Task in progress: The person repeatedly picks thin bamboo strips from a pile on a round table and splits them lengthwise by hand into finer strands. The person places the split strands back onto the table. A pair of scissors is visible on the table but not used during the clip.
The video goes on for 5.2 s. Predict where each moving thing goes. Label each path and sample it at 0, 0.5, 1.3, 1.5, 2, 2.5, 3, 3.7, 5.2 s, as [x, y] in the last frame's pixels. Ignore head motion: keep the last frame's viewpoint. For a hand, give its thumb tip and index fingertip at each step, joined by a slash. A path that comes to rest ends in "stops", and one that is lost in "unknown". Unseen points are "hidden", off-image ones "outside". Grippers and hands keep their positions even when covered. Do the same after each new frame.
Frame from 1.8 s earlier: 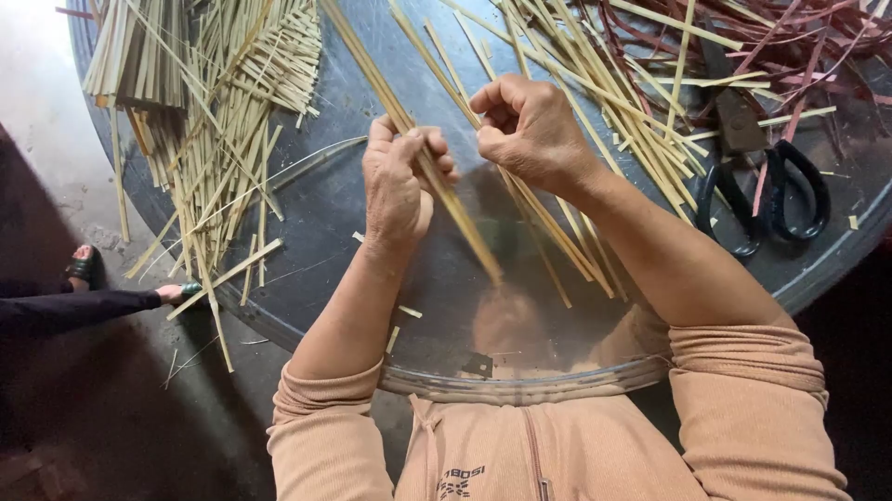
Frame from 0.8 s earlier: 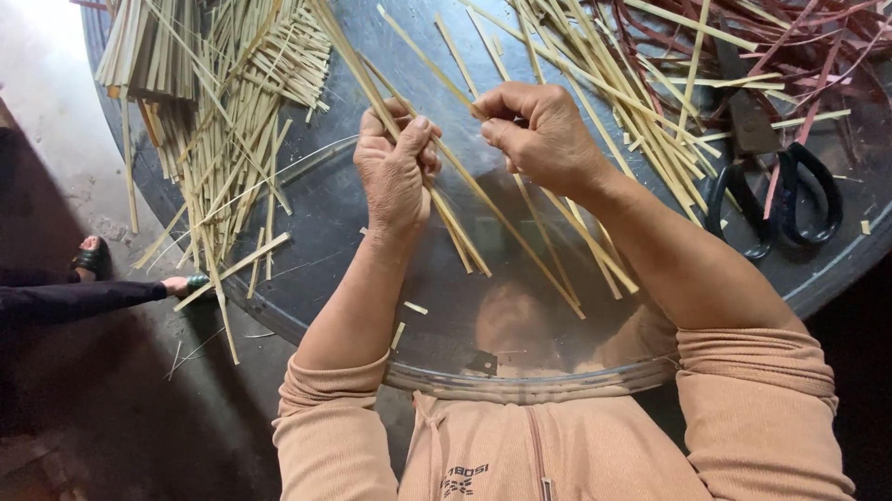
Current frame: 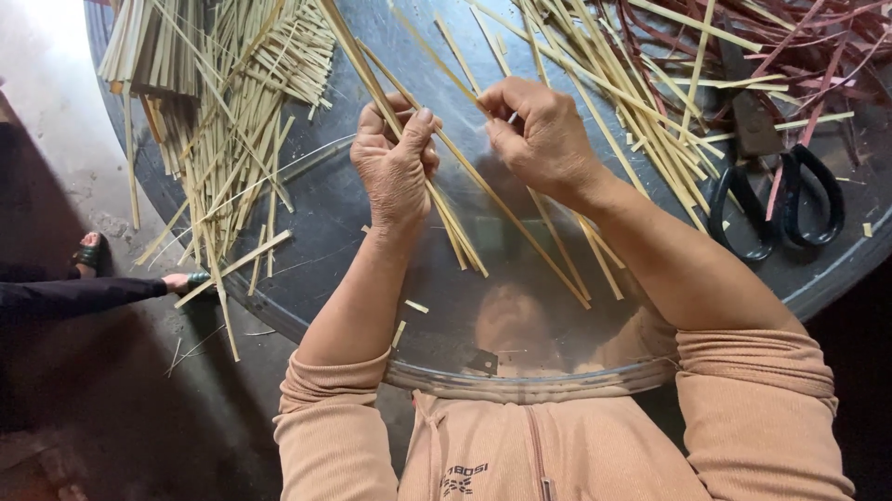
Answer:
small bunch of bamboo strips: [401, 142] [403, 143] [414, 141] [416, 142] [413, 130] [423, 135] [434, 138] [442, 137] [435, 140]
curved bamboo strip: [495, 122] [467, 120] [467, 120] [467, 120] [467, 120] [467, 120] [485, 124] [478, 126] [448, 125]
left hand: [428, 110]/[409, 106] [420, 105]/[411, 101] [413, 110]/[413, 94] [414, 108]/[411, 89] [423, 113]/[421, 93] [433, 118]/[434, 102] [444, 125]/[445, 109] [452, 124]/[442, 108] [431, 115]/[422, 99]
right hand: [495, 125]/[488, 128] [467, 157]/[458, 150] [497, 118]/[511, 116] [483, 141]/[506, 130] [490, 128]/[503, 129] [503, 120]/[513, 127] [513, 122]/[517, 129] [476, 136]/[489, 145] [468, 153]/[457, 147]

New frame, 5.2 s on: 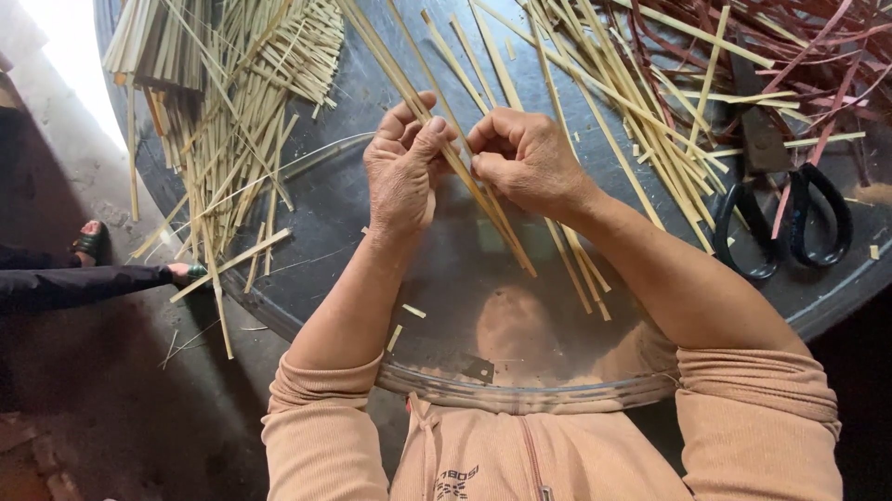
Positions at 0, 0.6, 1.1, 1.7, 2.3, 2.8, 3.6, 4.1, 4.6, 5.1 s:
small bunch of bamboo strips: [443, 142] [449, 151] [468, 141] [510, 103] stops
thin bamboo strip: hidden hidden [439, 150] [325, 103] [316, 113] [329, 152] [332, 170] [346, 209] [342, 230] [342, 198]
left hand: [440, 116]/[432, 100] [441, 120]/[432, 94] [436, 122]/[435, 103] [330, 91]/[304, 93] [255, 99]/[244, 95] [455, 144]/[464, 114] [454, 139]/[456, 136] [466, 169]/[471, 151] [478, 188]/[480, 145] [460, 170]/[463, 144]
right hand: [476, 156]/[465, 150] [448, 166]/[464, 162] [473, 151]/[480, 146] [460, 164]/[466, 142] [510, 122]/[513, 134] [483, 118]/[481, 127] [489, 126]/[492, 135] [502, 134]/[502, 156] [488, 157]/[475, 162] [484, 147]/[475, 149]

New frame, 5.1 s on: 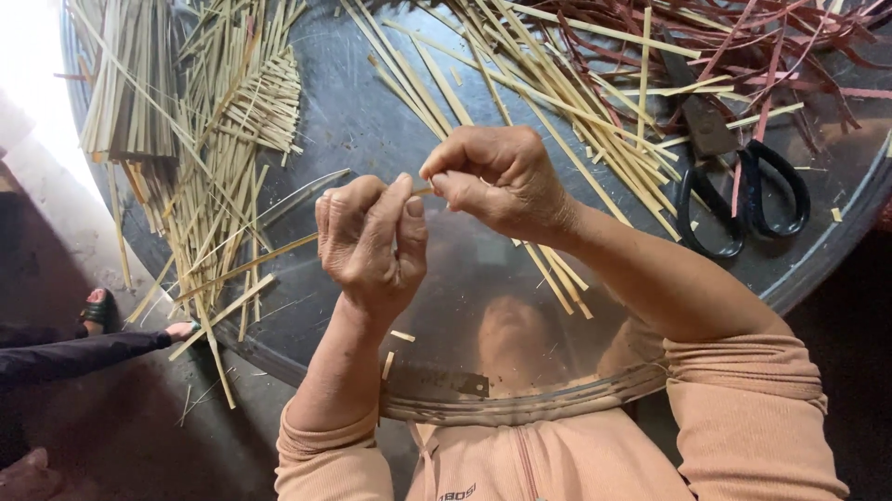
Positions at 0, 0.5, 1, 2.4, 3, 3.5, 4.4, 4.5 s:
thin bamboo strip: [304, 241] [294, 242] [279, 247] [316, 253] [290, 263] [293, 251] [461, 211] [457, 213]
left hand: [410, 200]/[410, 175] [403, 200]/[400, 190] [401, 197]/[399, 189] [422, 226]/[422, 216] [414, 244]/[421, 223] [425, 258]/[422, 248] [473, 280]/[477, 282] [465, 274]/[467, 285]
right hand: [433, 175]/[424, 178] [420, 183]/[410, 194] [419, 185]/[414, 197] [433, 216]/[435, 223] [430, 226]/[426, 232] [429, 260]/[436, 264] [491, 286]/[493, 294] [494, 288]/[492, 294]

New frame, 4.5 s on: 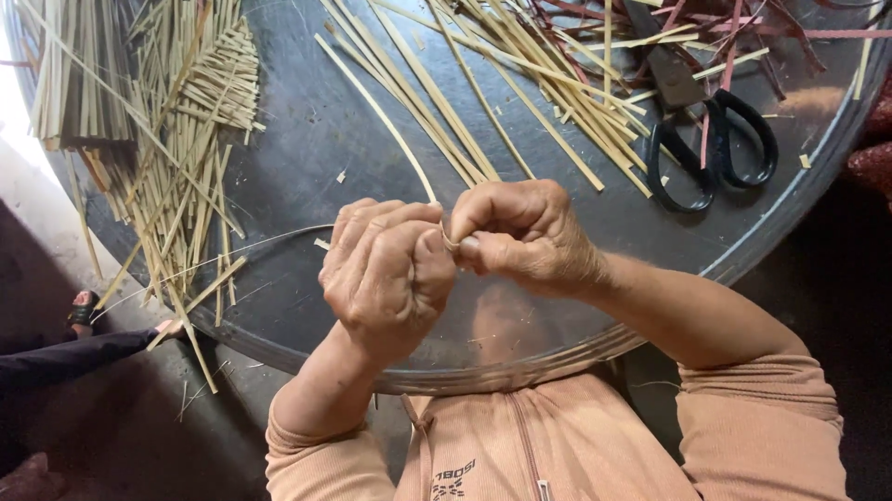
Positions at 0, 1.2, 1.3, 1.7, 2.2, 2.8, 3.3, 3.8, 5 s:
thin bamboo strip: [415, 167] [598, 230] [583, 227] [547, 203] [581, 170] [451, 281] [578, 160] [499, 142] [457, 65]
left hand: [426, 229]/[430, 241] [515, 209]/[538, 201] [455, 199]/[475, 190] [364, 186]/[398, 183] [535, 223]/[552, 182] [402, 357]/[398, 363] [513, 285]/[437, 188] [526, 185]/[492, 155] [401, 48]/[436, 91]
right hand: [460, 244]/[459, 251] [626, 249]/[670, 160] [609, 230]/[646, 170] [636, 189]/[803, 83] [542, 196]/[529, 165] [507, 171]/[492, 170] [574, 118]/[608, 167] [506, 102]/[529, 95] [471, 29]/[474, 4]

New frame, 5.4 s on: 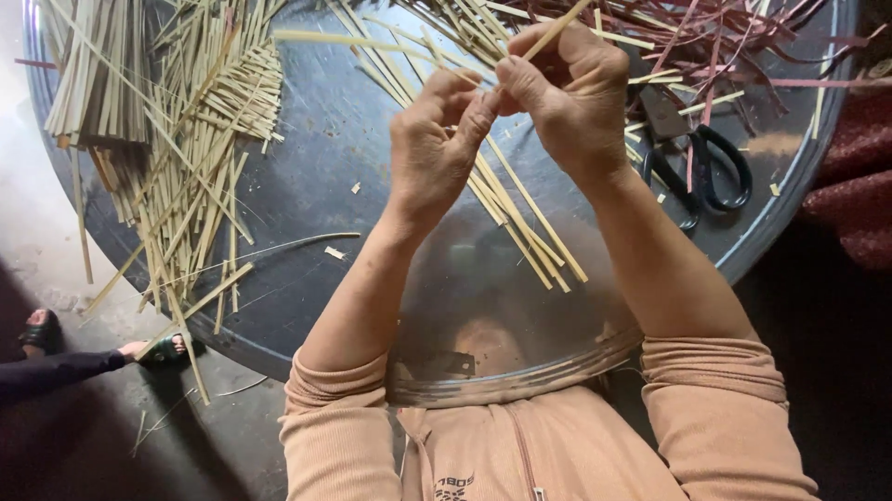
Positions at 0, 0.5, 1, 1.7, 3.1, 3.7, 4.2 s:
thin bamboo strip: [491, 84] [485, 100] [507, 114] [494, 107] [515, 109] [558, 61] [460, 78]
thin bamboo strand: hidden hidden hidden hidden hidden [161, 117] [90, 86]
left hand: [502, 98]/[488, 90] [440, 89]/[446, 112] [446, 94]/[452, 108] [467, 94]/[471, 102] [497, 132]/[505, 146] [260, 91]/[276, 117] [147, 79]/[129, 74]
right hand: [498, 59]/[505, 57] [533, 54]/[540, 49] [575, 56]/[571, 45] [508, 81]/[508, 80] [508, 74]/[504, 82] [548, 39]/[543, 25] [493, 118]/[498, 104]

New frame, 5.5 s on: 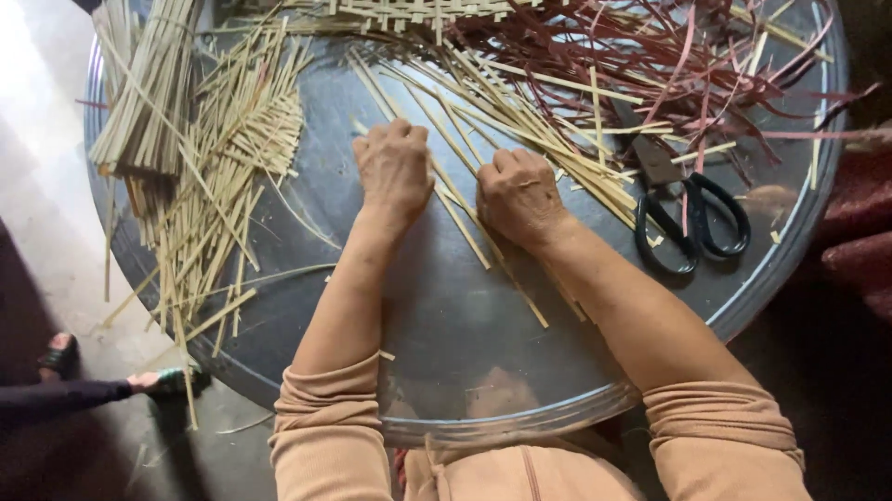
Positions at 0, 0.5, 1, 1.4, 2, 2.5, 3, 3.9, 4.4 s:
golden bamboo strip: hidden [459, 186] [358, 116] [319, 107] [332, 108] [345, 88] [358, 161] hidden hidden
golden bamboo strip: hidden hidden hidden hidden hidden hidden hidden [359, 84] [299, 94]
left hand: [421, 160]/[421, 147] [414, 109]/[418, 114] [302, 87]/[305, 88] [242, 83]/[239, 84] [183, 86]/[149, 80] [309, 71]/[306, 69] [341, 136]/[342, 109] [377, 100]/[377, 79] [291, 82]/[280, 83]
right hand: [489, 186]/[491, 185] [477, 176]/[482, 181] [482, 176]/[498, 189] [509, 137]/[516, 152] [529, 132]/[530, 145] [508, 138]/[510, 151] [466, 219]/[492, 202] [489, 183]/[482, 184] [492, 176]/[494, 185]

